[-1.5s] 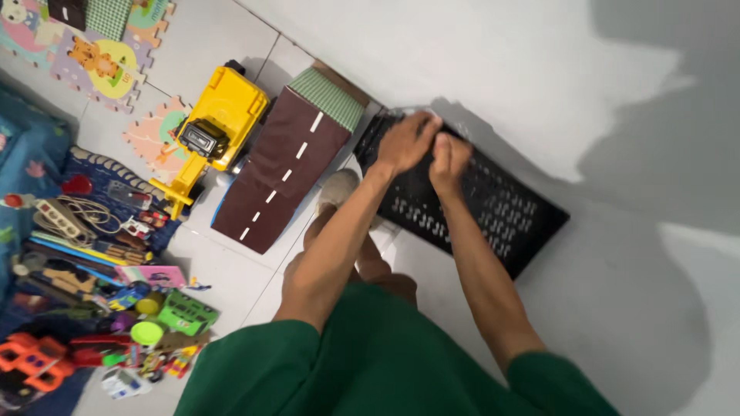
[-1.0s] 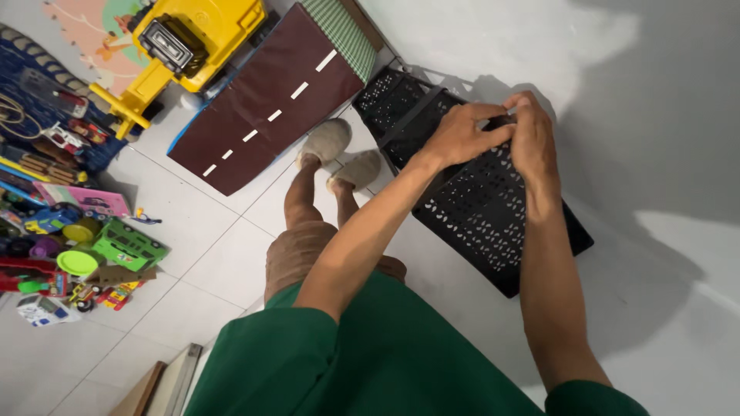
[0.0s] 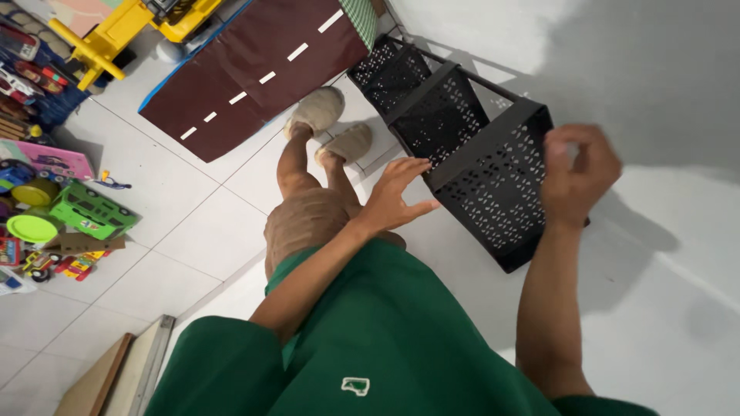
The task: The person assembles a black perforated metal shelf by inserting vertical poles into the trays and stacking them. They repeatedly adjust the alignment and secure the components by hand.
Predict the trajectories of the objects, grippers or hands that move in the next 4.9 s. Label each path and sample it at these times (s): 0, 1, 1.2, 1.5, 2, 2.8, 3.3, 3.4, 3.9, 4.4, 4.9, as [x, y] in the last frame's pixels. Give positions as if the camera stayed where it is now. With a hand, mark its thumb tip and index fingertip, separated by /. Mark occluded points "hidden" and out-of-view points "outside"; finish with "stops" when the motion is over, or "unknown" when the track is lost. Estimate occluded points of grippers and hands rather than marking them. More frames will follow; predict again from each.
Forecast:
black perforated tiered shelf: [474, 159] [685, 301] [669, 302] [662, 310] [644, 248] [720, 281] [712, 275] [703, 269] [705, 278] [659, 253] [656, 245]
left hand: [434, 204]/[428, 165] [440, 183]/[446, 142] [472, 144]/[465, 115] [515, 116]/[498, 104] [523, 67]/[481, 71] [539, 90]/[500, 90] [545, 79]/[504, 85] [544, 77]/[501, 89] [548, 83]/[505, 95] [551, 80]/[507, 91] [511, 59]/[490, 53]
right hand: [554, 139]/[551, 147] [486, 228]/[481, 239] [517, 247]/[523, 252] [513, 242]/[503, 236] [514, 207]/[519, 207] [549, 222]/[539, 224] [540, 219]/[546, 220] [533, 220]/[532, 219] [533, 228]/[533, 219] [521, 213]/[512, 205] [517, 219]/[500, 211]

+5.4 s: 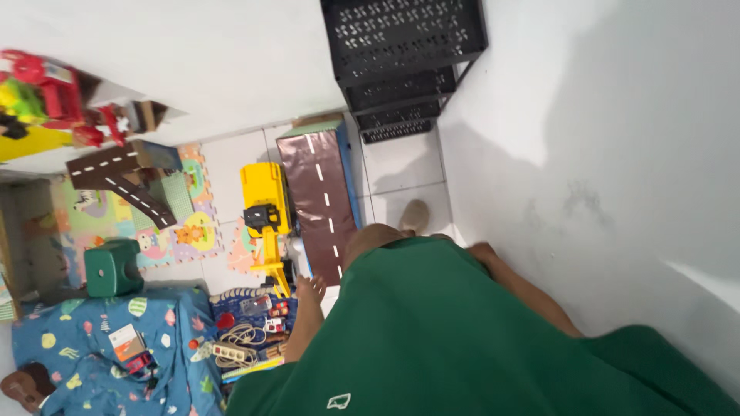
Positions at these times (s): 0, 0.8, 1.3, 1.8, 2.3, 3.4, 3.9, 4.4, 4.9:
left hand: [298, 269]/[310, 267] [316, 267]/[324, 268] [344, 325]/[345, 327] [393, 389]/[392, 383] outside outside outside outside outside
right hand: [460, 246]/[469, 251] [430, 265]/[424, 262] [504, 286]/[496, 279] [567, 349]/[551, 330] outside outside outside outside outside

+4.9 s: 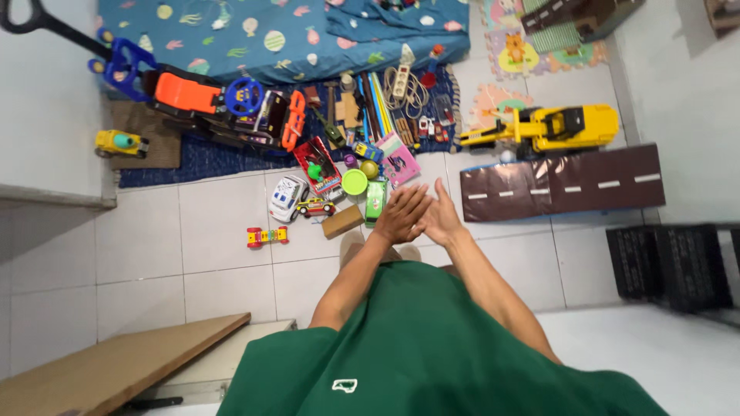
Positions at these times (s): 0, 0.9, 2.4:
left hand: [426, 222]/[429, 195] [250, 258]/[255, 260] [289, 244]/[290, 237]
right hand: [443, 179]/[403, 189] [400, 216]/[373, 216] [484, 251]/[462, 240]

